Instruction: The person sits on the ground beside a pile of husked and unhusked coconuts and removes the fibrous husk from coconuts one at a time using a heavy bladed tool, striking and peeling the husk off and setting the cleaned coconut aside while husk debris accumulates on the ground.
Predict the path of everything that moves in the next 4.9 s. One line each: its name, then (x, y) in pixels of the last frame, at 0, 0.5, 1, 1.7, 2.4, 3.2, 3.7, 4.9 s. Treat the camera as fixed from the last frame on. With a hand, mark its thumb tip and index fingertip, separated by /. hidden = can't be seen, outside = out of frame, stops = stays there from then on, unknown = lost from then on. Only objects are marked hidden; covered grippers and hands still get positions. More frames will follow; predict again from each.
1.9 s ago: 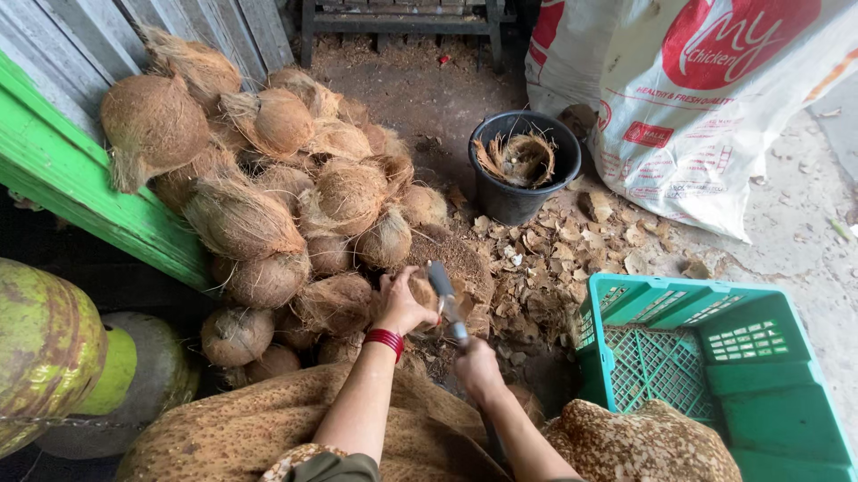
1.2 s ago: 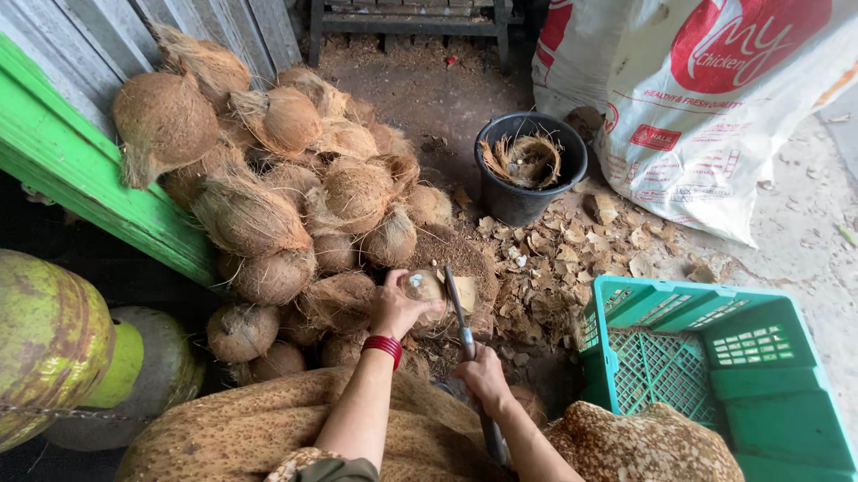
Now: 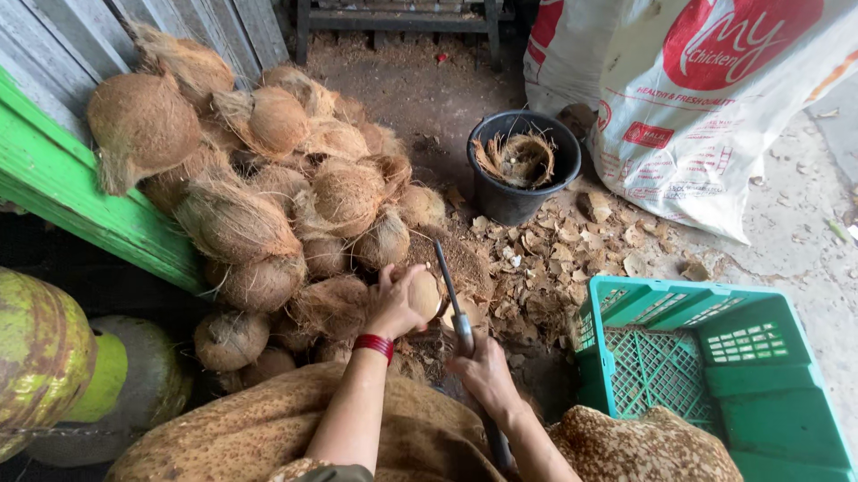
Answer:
hatchet with wooden handle: (464, 332) (466, 332) (491, 344) (453, 328) (454, 335) (465, 345) (459, 333) (470, 312)
left hand: (425, 331)/(420, 267) (444, 297)/(432, 261) (435, 327)/(432, 272) (437, 316)/(416, 253) (432, 332)/(413, 268) (423, 325)/(397, 267) (435, 329)/(415, 271) (435, 334)/(412, 262)
right hand: (451, 361)/(457, 357) (454, 360)/(462, 357) (470, 371)/(476, 371) (458, 350)/(454, 338) (447, 356)/(452, 356) (447, 369)/(454, 370) (446, 364)/(453, 360) (451, 345)/(455, 342)

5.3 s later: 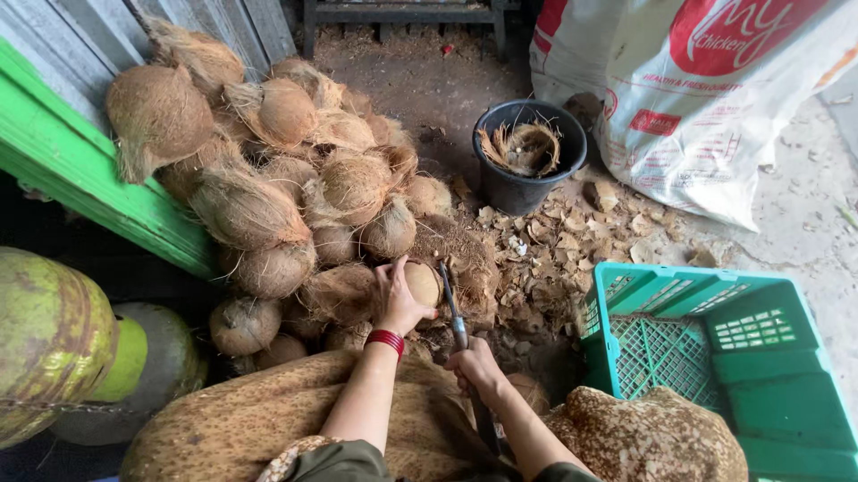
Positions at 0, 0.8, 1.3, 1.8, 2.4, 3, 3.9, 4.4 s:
hatchet with wooden handle: (459, 332) (473, 331) (461, 320) (480, 306) (464, 302) (474, 299) (454, 326) (503, 321)
smooth tan shelled coconut: (418, 287) (416, 291) (426, 282) (423, 281) (423, 281) (430, 283) (379, 253) (592, 304)
left hand: (433, 318)/(405, 255) (425, 322)/(412, 256) (437, 310)/(423, 256) (440, 307)/(422, 249) (437, 306)/(416, 249) (445, 312)/(425, 251) (335, 249)/(385, 232) (576, 281)/(578, 274)
right hand: (447, 360)/(454, 359) (460, 356)/(466, 353) (458, 343)/(459, 338) (458, 329)/(470, 332) (448, 322)/(456, 322) (458, 332)/(469, 331) (446, 361)/(454, 355) (483, 339)/(492, 341)

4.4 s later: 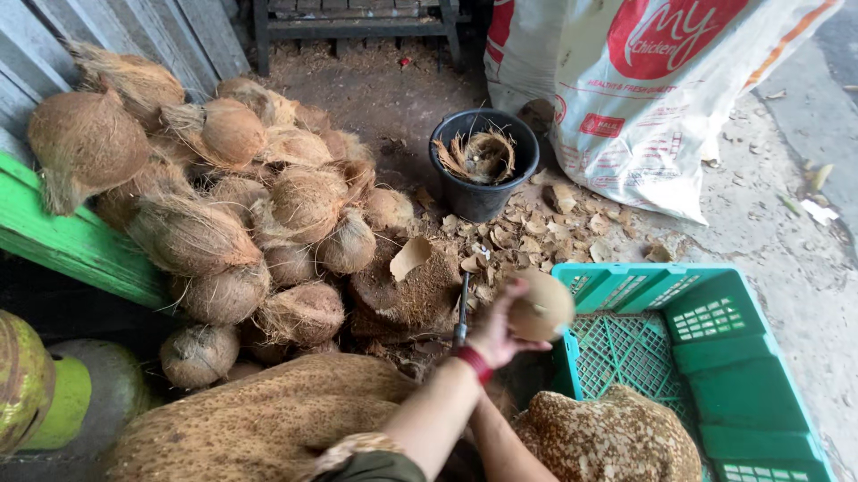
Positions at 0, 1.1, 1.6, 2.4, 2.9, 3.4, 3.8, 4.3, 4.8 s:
hatchet with wooden handle: (461, 329) (426, 308) (441, 317) (478, 274) (434, 285) (412, 317) (428, 321) (432, 318) (423, 334)
smooth tan shelled coconut: (539, 307) (598, 370) (598, 370) hidden hidden hidden hidden hidden hidden
hairy brown coconut: (193, 236) (195, 215) (257, 237) (384, 290) (382, 282) (372, 287) (375, 294) (371, 302) (370, 302)
left hand: (519, 285)/(528, 278) (233, 201)/(132, 200) (234, 260)/(238, 247) (393, 318)/(359, 248) (396, 305)/(357, 247) (387, 311)/(354, 264) (379, 328)/(361, 261) (372, 343)/(361, 269) (385, 334)/(357, 270)
right hand: (443, 349)/(452, 350) (410, 330)/(414, 332) (419, 345)/(426, 343) (427, 318)/(433, 322) (413, 336)/(422, 326) (405, 359)/(412, 345) (411, 342)/(412, 333) (411, 350)/(412, 349) (411, 358)/(415, 358)

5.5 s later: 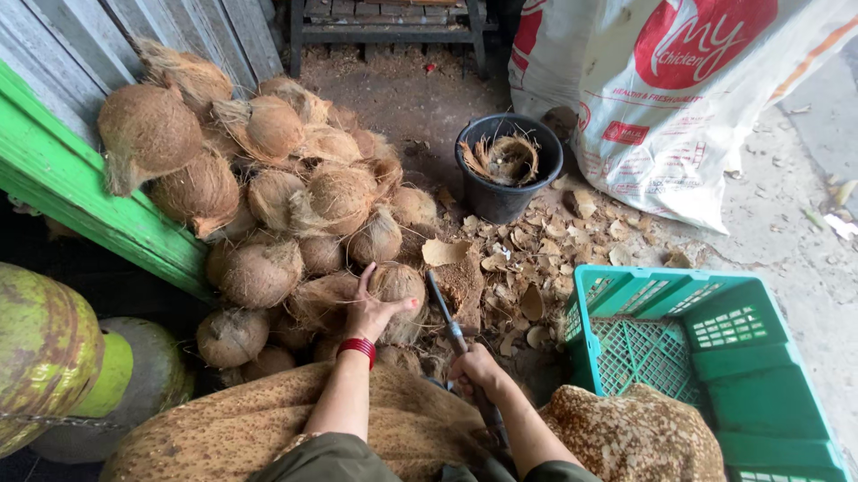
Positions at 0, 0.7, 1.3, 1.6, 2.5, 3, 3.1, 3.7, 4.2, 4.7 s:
hatchet with wooden handle: (454, 332) (496, 331) (491, 284) (456, 308) (474, 192) (447, 284) (437, 257) (445, 295) (423, 254) (456, 193)
hairy brown coconut: (397, 296) (364, 258) (416, 291) (413, 299) (410, 285) (404, 293) (406, 293) (402, 285) (409, 286) (409, 280)
left hand: (418, 298)/(366, 263) (382, 264)/(321, 237) (422, 279)/(372, 261) (418, 304)/(378, 273) (416, 288)/(371, 259) (418, 301)/(374, 260) (415, 296)/(373, 267) (410, 314)/(379, 262) (417, 313)/(390, 255) (422, 312)/(399, 251)
right hand: (449, 370)/(450, 366) (482, 362)/(484, 360) (487, 309)/(497, 307) (457, 341)/(460, 337) (492, 295)/(489, 290) (441, 351)/(446, 348) (451, 335)/(453, 333) (440, 361)/(444, 360) (446, 332)/(448, 326) (464, 310)/(469, 309)

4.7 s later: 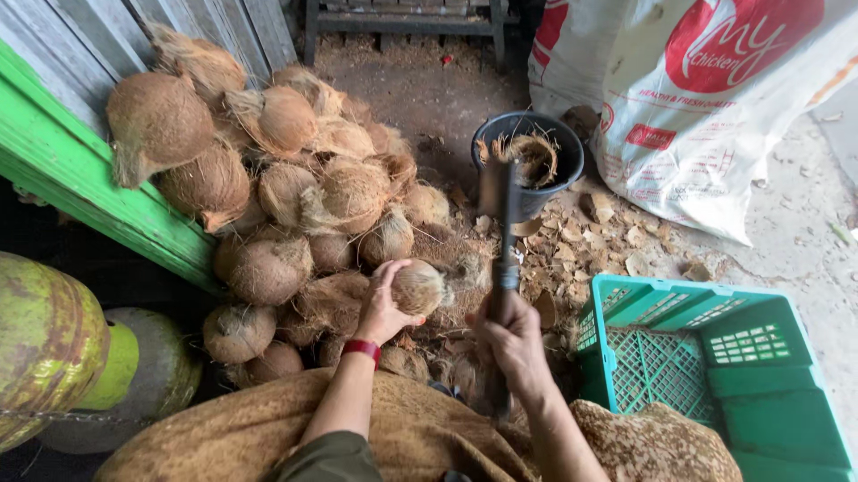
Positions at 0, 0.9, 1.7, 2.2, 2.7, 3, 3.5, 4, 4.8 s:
hatchet with wooden handle: (505, 272) (464, 306) (468, 309) (480, 323) (457, 305) (456, 281) stops
hairy brown coconut: (418, 288) (420, 275) (413, 283) (416, 290) (421, 289) (418, 280) (423, 267) (426, 272) (421, 266)
left hand: (431, 321)/(409, 257) (434, 310)/(390, 254) (435, 307)/(401, 250) (431, 323)/(410, 264) (428, 320)/(414, 261) (432, 305)/(409, 253) (444, 271)/(431, 247) (440, 257)/(422, 240) (447, 270)/(425, 241)
right hand: (476, 325)/(481, 324) (460, 346)/(467, 342) (465, 350)/(472, 349) (473, 352)/(468, 352) (461, 320)/(471, 274) (433, 306)/(442, 284) (429, 302)/(437, 295) (433, 385)/(448, 400) (444, 295)/(447, 280)

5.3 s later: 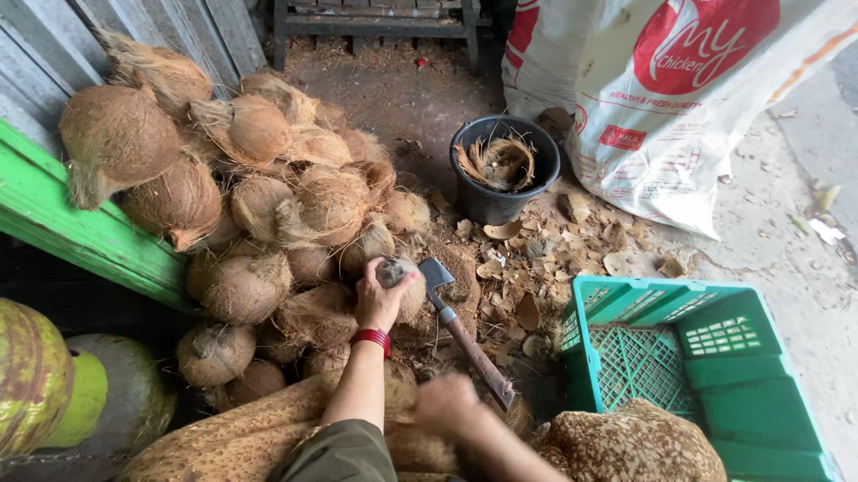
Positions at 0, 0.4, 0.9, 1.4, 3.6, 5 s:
hatchet with wooden handle: (453, 324) (452, 316) (476, 321) (462, 347) (456, 349) (440, 341)
hairy brown coconut: (399, 285) (407, 303) (405, 314) (405, 307) (406, 318) (404, 306)
left hand: (416, 271)/(382, 252) (432, 322)/(394, 275) (427, 349)/(391, 281) (427, 340)/(391, 279) (433, 350)/(397, 276) (420, 339)/(404, 279)
right hand: (428, 394)/(449, 409) (477, 352)/(477, 310) (448, 353)/(450, 355) (438, 363)/(444, 369) outside (438, 389)/(444, 381)

